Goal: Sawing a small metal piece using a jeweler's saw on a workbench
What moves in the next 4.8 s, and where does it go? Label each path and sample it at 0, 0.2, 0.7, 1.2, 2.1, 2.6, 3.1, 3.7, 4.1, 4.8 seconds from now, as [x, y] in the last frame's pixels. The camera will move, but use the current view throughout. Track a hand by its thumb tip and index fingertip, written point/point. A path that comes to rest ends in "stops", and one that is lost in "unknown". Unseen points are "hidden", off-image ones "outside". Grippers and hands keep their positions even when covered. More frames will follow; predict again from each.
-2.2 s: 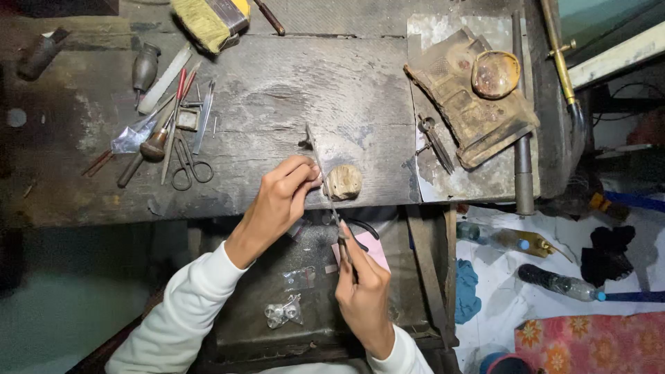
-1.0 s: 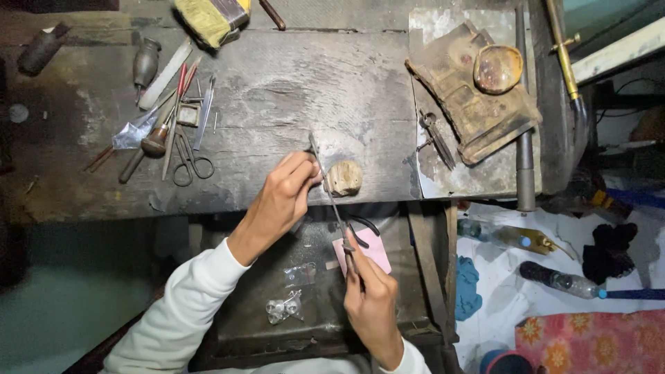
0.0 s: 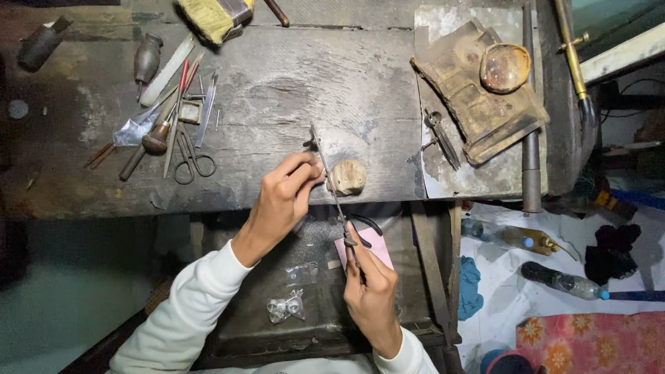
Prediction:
jeweler's saw: [336, 199] [334, 195] [340, 201] [371, 193] [376, 186] [375, 184] [377, 185] [378, 184] [380, 185] [383, 190]
small silver ring: [324, 171] [325, 172] [325, 172] [324, 169] [315, 182] [316, 182] [319, 182] [319, 184] [311, 179] [299, 171]
left hand: [318, 175]/[318, 176] [316, 172]/[314, 180] [316, 171]/[314, 181] [322, 175]/[329, 162] [323, 185]/[316, 176] [324, 187]/[319, 176] [316, 188]/[319, 170] [317, 189]/[318, 174] [300, 178]/[307, 168] [135, 125]/[114, 105]
right hand: [352, 254]/[348, 229] [356, 250]/[349, 221] [362, 259]/[353, 230] [374, 248]/[378, 226] [370, 233]/[369, 216] [371, 232]/[369, 211] [369, 231]/[368, 210] [371, 231]/[368, 209] [369, 230]/[367, 208] [369, 246]/[376, 224]

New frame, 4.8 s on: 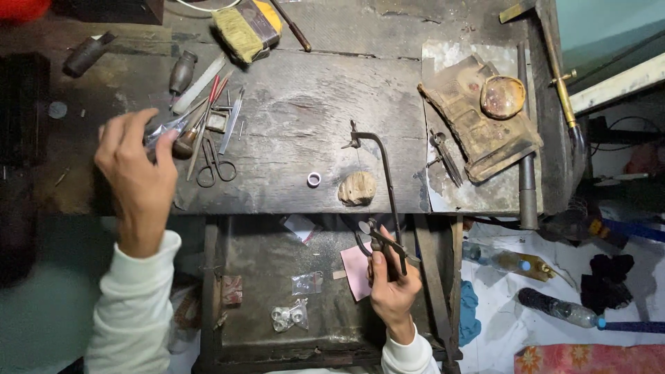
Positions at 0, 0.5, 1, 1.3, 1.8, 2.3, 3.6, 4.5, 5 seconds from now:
jeweler's saw: [392, 203] [387, 208] [344, 215] [338, 226] [408, 215] [416, 204] [341, 197] [335, 202] [337, 201]
small silver ring: [314, 180] [314, 180] [314, 180] [314, 180] [314, 180] [342, 184] [337, 189] stops
white wax stick: [199, 84] [181, 62] [314, 243] [280, 212] [133, 99] [94, 91] stops
left hand: [170, 130]/[154, 111] [179, 85]/[170, 86] [307, 248]/[320, 247] [272, 215]/[287, 208] [178, 128]/[175, 102] [342, 186]/[344, 176] [334, 192]/[336, 190] [331, 188]/[337, 184] [334, 187]/[334, 193]
right hand: [377, 255]/[384, 234] [374, 261]/[379, 239] [345, 273]/[347, 254] [342, 280]/[346, 262] [383, 269]/[389, 248] [379, 268]/[402, 236] [353, 248]/[357, 226] stops

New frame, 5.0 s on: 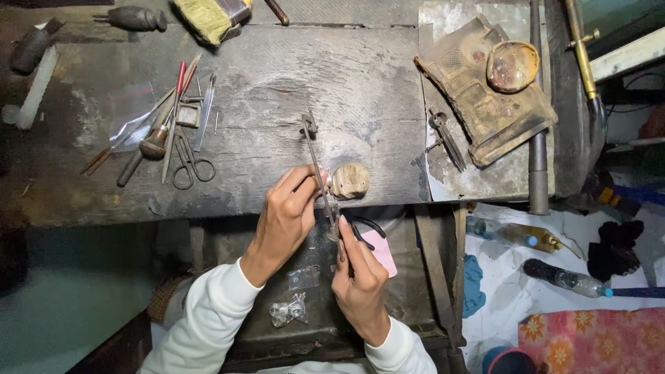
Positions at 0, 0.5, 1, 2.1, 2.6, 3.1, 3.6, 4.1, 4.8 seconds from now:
jeweler's saw: [325, 195] [325, 202] [356, 194] [355, 194] [353, 195] [355, 195] [357, 212] [354, 186] [353, 197]
right hand: [346, 248]/[344, 221] [347, 258]/[345, 232] [356, 252]/[353, 238] [346, 256]/[348, 233] [345, 260]/[349, 236] [348, 254]/[350, 230] [347, 276]/[350, 251] [345, 245]/[347, 222] [345, 257]/[346, 233]

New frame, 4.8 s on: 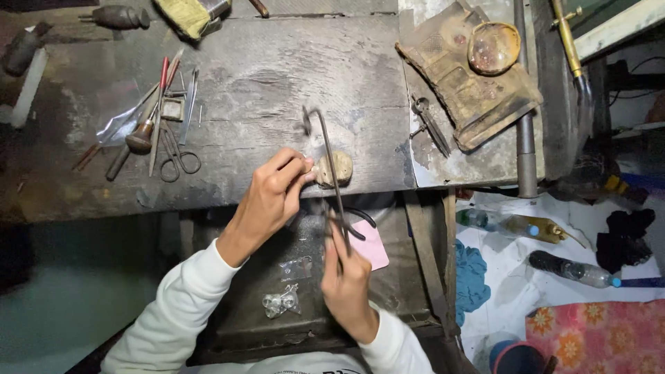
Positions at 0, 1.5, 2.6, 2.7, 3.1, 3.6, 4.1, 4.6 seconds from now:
jeweler's saw: [336, 185] [343, 201] [333, 179] [333, 177] [334, 205] [335, 174] [339, 207] [334, 193]
right hand: [329, 245]/[330, 221] [337, 265]/[339, 242] [328, 241]/[327, 218] [327, 239]/[327, 215] [325, 261]/[330, 238] [327, 233]/[331, 209] [330, 265]/[335, 240] [325, 251]/[331, 227]

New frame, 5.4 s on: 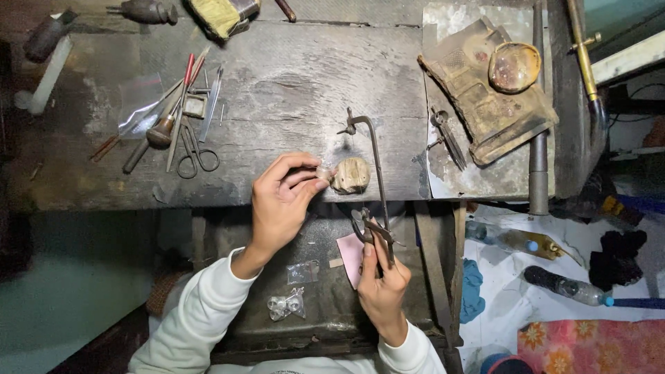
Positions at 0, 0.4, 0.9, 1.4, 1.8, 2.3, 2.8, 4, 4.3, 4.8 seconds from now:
jeweler's saw: [381, 189] [383, 189] [373, 185] [359, 175] [360, 174] [359, 185] [359, 206] [356, 195] [355, 190] [358, 183]
left hand: [326, 182]/[317, 166] [327, 185]/[317, 170] [324, 181]/[327, 166] [330, 179]/[329, 177] [330, 177]/[329, 175] [333, 177]/[326, 177] [331, 177]/[325, 177] [332, 177]/[326, 181] [332, 176]/[324, 183] [328, 180]/[331, 176]
right hand: [368, 249]/[372, 229] [369, 248]/[374, 228] [358, 252]/[366, 228] [342, 239]/[345, 217] [338, 237]/[342, 213] [336, 248]/[342, 225] [336, 267]/[342, 242] [334, 257]/[341, 232] [332, 248]/[337, 224] [340, 247]/[345, 224]

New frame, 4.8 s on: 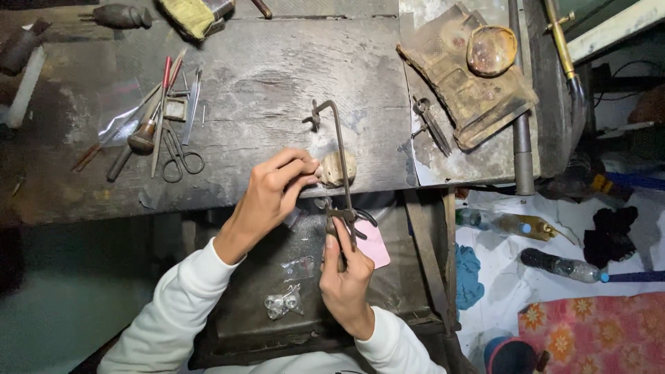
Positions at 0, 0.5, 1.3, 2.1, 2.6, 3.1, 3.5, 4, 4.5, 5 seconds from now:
jeweler's saw: [344, 177] [341, 177] [347, 206] [345, 191] [341, 177] [348, 201] [342, 188] [338, 196] [359, 205] [384, 124]
small silver ring: [318, 171] [319, 171] [319, 169] [319, 168] [319, 169] [320, 169] [319, 170] [320, 169] [319, 169] [318, 192]
left hand: [314, 175]/[316, 171] [316, 171]/[314, 172] [314, 172]/[311, 177] [315, 168]/[307, 181] [315, 169]/[306, 182] [315, 169]/[306, 182] [316, 171]/[310, 181] [314, 171]/[308, 181] [316, 171]/[308, 179] [316, 200]/[311, 185]
right hand: [330, 241]/[334, 218] [333, 238]/[336, 215] [335, 271]/[340, 245] [335, 251]/[339, 227] [333, 237]/[335, 213] [341, 260]/[345, 237] [334, 246]/[338, 221] [332, 254]/[334, 232] [342, 265]/[351, 250] [332, 208]/[358, 171]

